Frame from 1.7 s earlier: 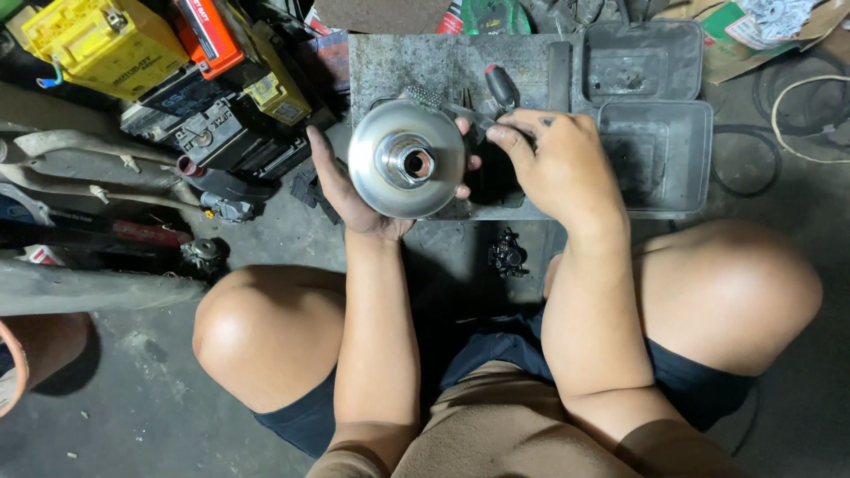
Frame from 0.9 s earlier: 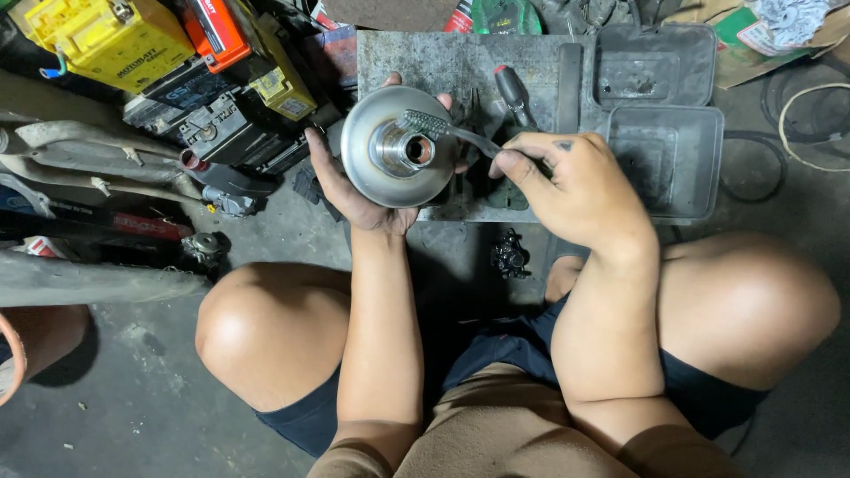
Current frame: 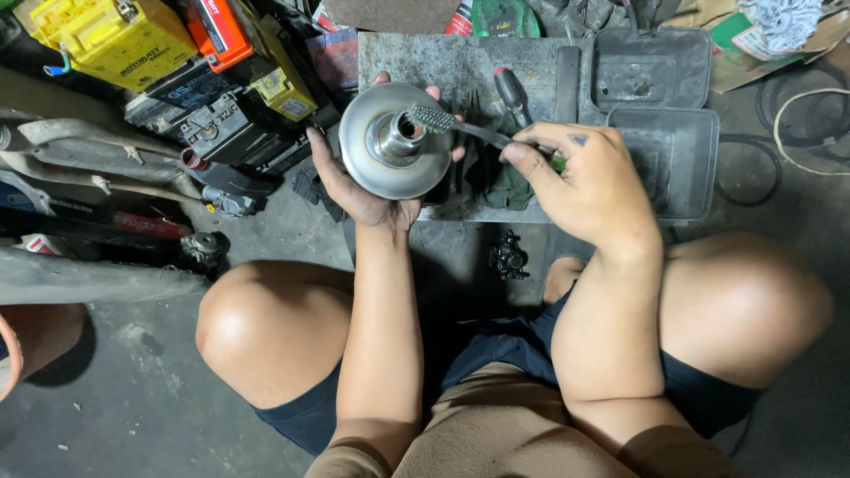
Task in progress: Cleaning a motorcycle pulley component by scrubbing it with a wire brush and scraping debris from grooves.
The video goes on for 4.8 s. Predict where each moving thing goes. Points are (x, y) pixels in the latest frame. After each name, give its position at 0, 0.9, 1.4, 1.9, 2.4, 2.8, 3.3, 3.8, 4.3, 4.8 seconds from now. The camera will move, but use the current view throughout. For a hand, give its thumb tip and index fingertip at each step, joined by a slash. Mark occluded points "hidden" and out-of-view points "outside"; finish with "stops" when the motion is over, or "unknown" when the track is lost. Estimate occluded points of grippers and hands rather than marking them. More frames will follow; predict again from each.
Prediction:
small wire brush with green grip: (489, 135) (496, 140) (502, 113) (500, 112) (497, 107) (496, 111) (499, 98) (487, 130) (494, 116) (502, 98)
left hand: (316, 131)/(385, 72) (319, 127)/(400, 76) (320, 122)/(401, 70) (317, 124)/(387, 70) (319, 127)/(396, 71) (320, 127)/(398, 70) (314, 129)/(390, 67) (320, 129)/(395, 70) (321, 132)/(395, 72) (308, 140)/(365, 71)
right hand: (513, 152)/(515, 145) (521, 153)/(521, 146) (528, 136)/(531, 127) (525, 126)/(521, 129) (522, 125)/(519, 126) (521, 127)/(515, 127) (525, 123)/(521, 118) (505, 151)/(496, 134) (479, 161)/(465, 153) (522, 114)/(525, 112)

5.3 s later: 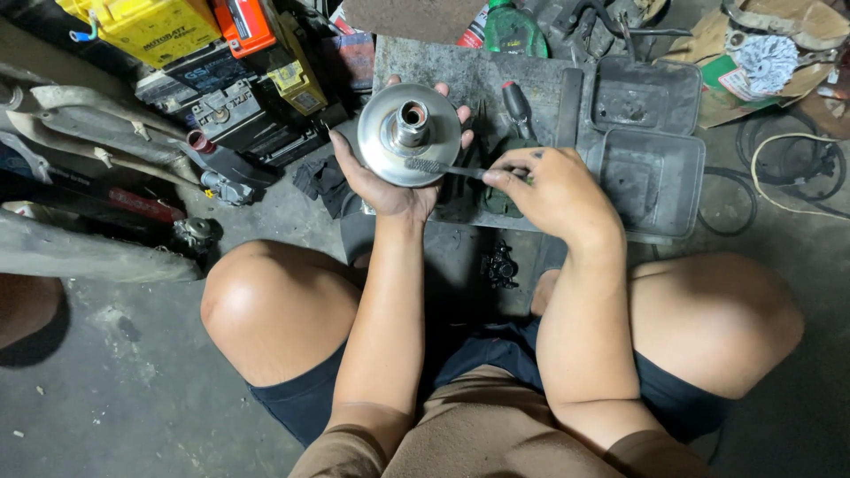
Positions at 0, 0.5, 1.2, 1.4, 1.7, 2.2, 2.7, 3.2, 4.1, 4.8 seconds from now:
silver metal pulley sheave with shaft: (409, 134) (420, 138) (421, 138) (425, 139) (440, 150) (452, 161) (451, 163) (458, 172) (413, 136) (412, 134)
small wire brush with green grip: (473, 173) (493, 143) (494, 140) (492, 140) (498, 137) (502, 139) (498, 151) (487, 161) (480, 173) (484, 167)
left hand: (336, 131)/(396, 77) (345, 123)/(417, 76) (345, 125)/(419, 73) (347, 123)/(421, 74) (358, 123)/(449, 82) (372, 124)/(473, 99) (372, 120)/(475, 98) (388, 119)/(487, 119) (327, 132)/(400, 76) (325, 133)/(396, 76)
right hand: (493, 177)/(496, 174) (511, 154)/(512, 152) (515, 149)/(510, 152) (511, 147)/(507, 148) (510, 144)/(511, 148) (517, 146)/(515, 148) (512, 156)/(510, 160) (510, 167)/(507, 169) (504, 178)/(497, 183) (506, 173)/(504, 176)

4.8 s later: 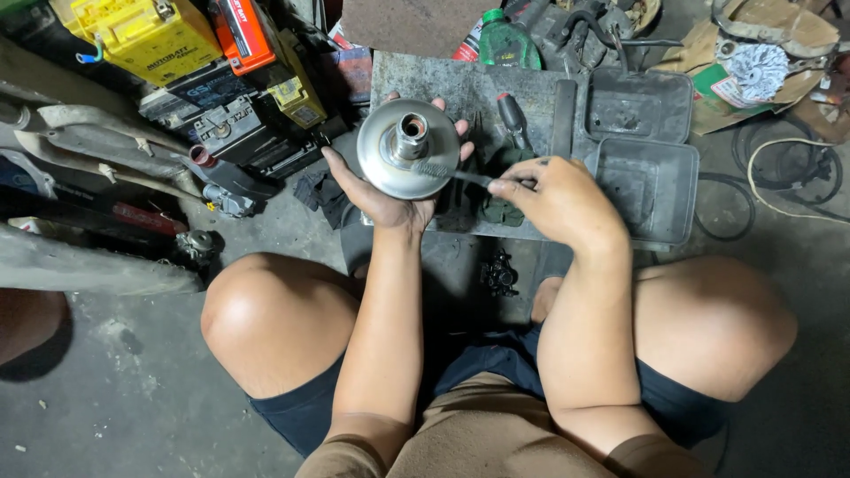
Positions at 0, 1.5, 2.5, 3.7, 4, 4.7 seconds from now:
silver metal pulley sheave with shaft: (409, 149) (403, 151) (399, 148) (405, 147) (380, 143) (381, 144)
small wire brush with green grip: (479, 179) (485, 184) (478, 178) (481, 186) (498, 155) (465, 153)
left hand: (324, 149)/(393, 94) (321, 149)/(394, 91) (321, 155)/(380, 98) (328, 149)/(389, 93) (303, 160)/(356, 98) (305, 160)/(354, 97)
right hand: (501, 184)/(499, 187) (509, 189)/(508, 192) (499, 184)/(499, 187) (506, 189)/(504, 191) (521, 162)/(521, 164) (468, 178)/(464, 169)

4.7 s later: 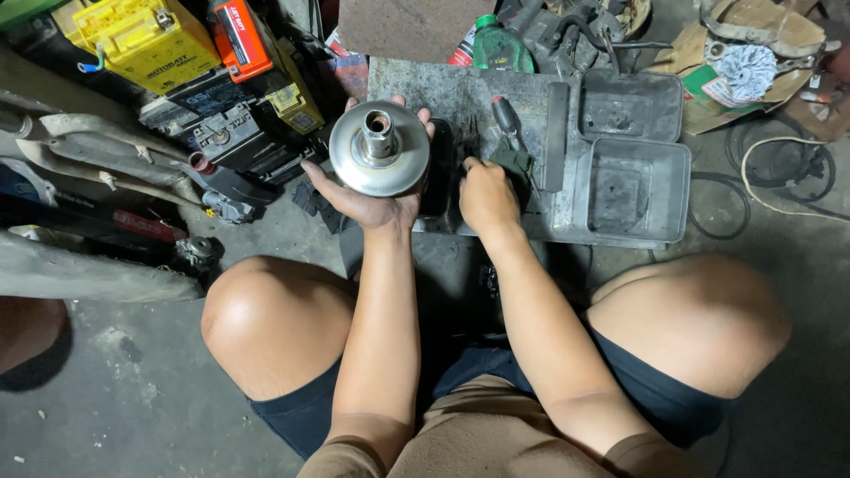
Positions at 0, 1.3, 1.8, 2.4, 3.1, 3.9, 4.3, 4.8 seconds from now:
silver metal pulley sheave with shaft: (380, 147) (396, 149) (397, 152) (401, 151) (408, 149) (447, 177) (455, 184) (456, 184)
small wire brush with green grip: (464, 155) (471, 171) (478, 167) (479, 170) (475, 186) (494, 170) (493, 164) (490, 172)
left hand: (305, 164)/(353, 101) (318, 154)/(374, 99) (321, 155)/(377, 99) (324, 155)/(384, 97) (328, 149)/(390, 93) (368, 138)/(466, 119) (389, 133)/(480, 133) (391, 131)/(481, 133)
right hand: (467, 181)/(463, 171) (492, 175)/(482, 176) (500, 170)/(489, 170) (498, 174)/(489, 171) (496, 188)/(489, 185) (512, 167)/(504, 165) (517, 170)/(509, 167) (508, 174)/(501, 170)

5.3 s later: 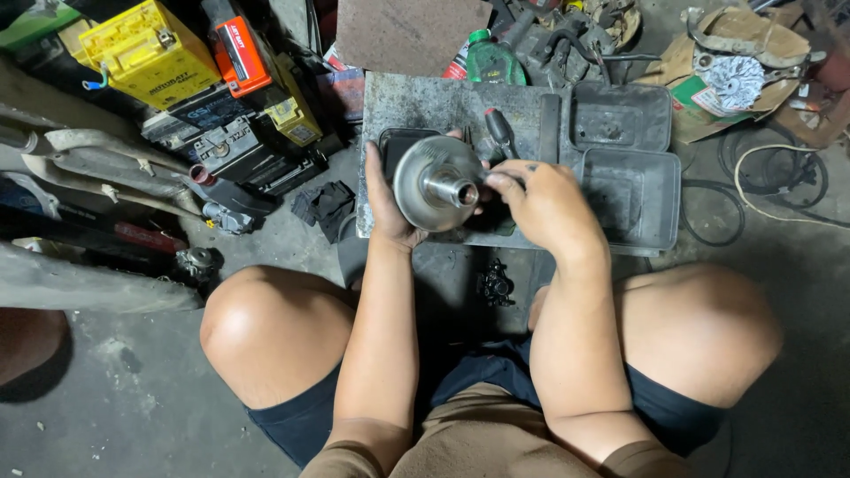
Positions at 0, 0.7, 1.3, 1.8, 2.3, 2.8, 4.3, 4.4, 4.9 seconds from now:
silver metal pulley sheave with shaft: (438, 183) (414, 169) (403, 159) (420, 166) (413, 162) stops
small wire brush with green grip: (481, 173) (487, 170) (475, 179) (469, 180) (471, 175) (477, 159) (479, 154) (482, 152) (489, 155)
left hand: (361, 147)/(453, 132) (335, 153)/(415, 111) (326, 153)/(387, 114) (341, 144)/(414, 114) (345, 149)/(390, 120) (373, 147)/(378, 121) (348, 152)/(385, 115) (339, 151)/(383, 109) (336, 161)/(389, 111)

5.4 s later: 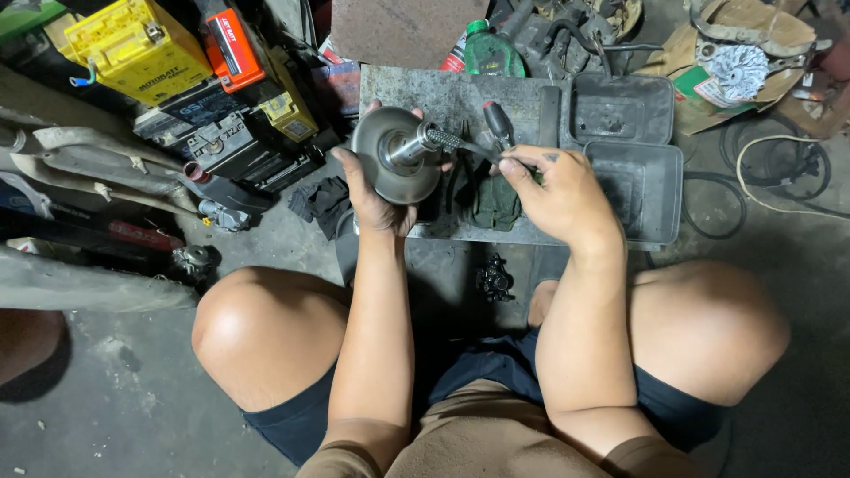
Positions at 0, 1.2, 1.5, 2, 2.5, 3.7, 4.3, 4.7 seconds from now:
silver metal pulley sheave with shaft: (398, 154) (393, 149) (390, 149) (390, 151) (399, 154) (424, 150) (447, 125) (425, 130)
small wire brush with green grip: (487, 154) (498, 149) (497, 157) (503, 154) (501, 171) (476, 105) hidden hidden
left hand: (329, 150)/(375, 100) (380, 145)/(342, 102) (383, 146)/(336, 104) (393, 154)/(346, 101) (397, 152)/(353, 104) (441, 150)/(393, 105) (456, 179)/(376, 95) (450, 190)/(378, 97)
right hand: (512, 159)/(501, 169) (508, 153)/(516, 142) (517, 164)/(518, 165) (519, 172)/(525, 157) (528, 170)/(525, 177) (467, 150)/(456, 157) (482, 144)/(469, 150) (458, 161)/(449, 153)

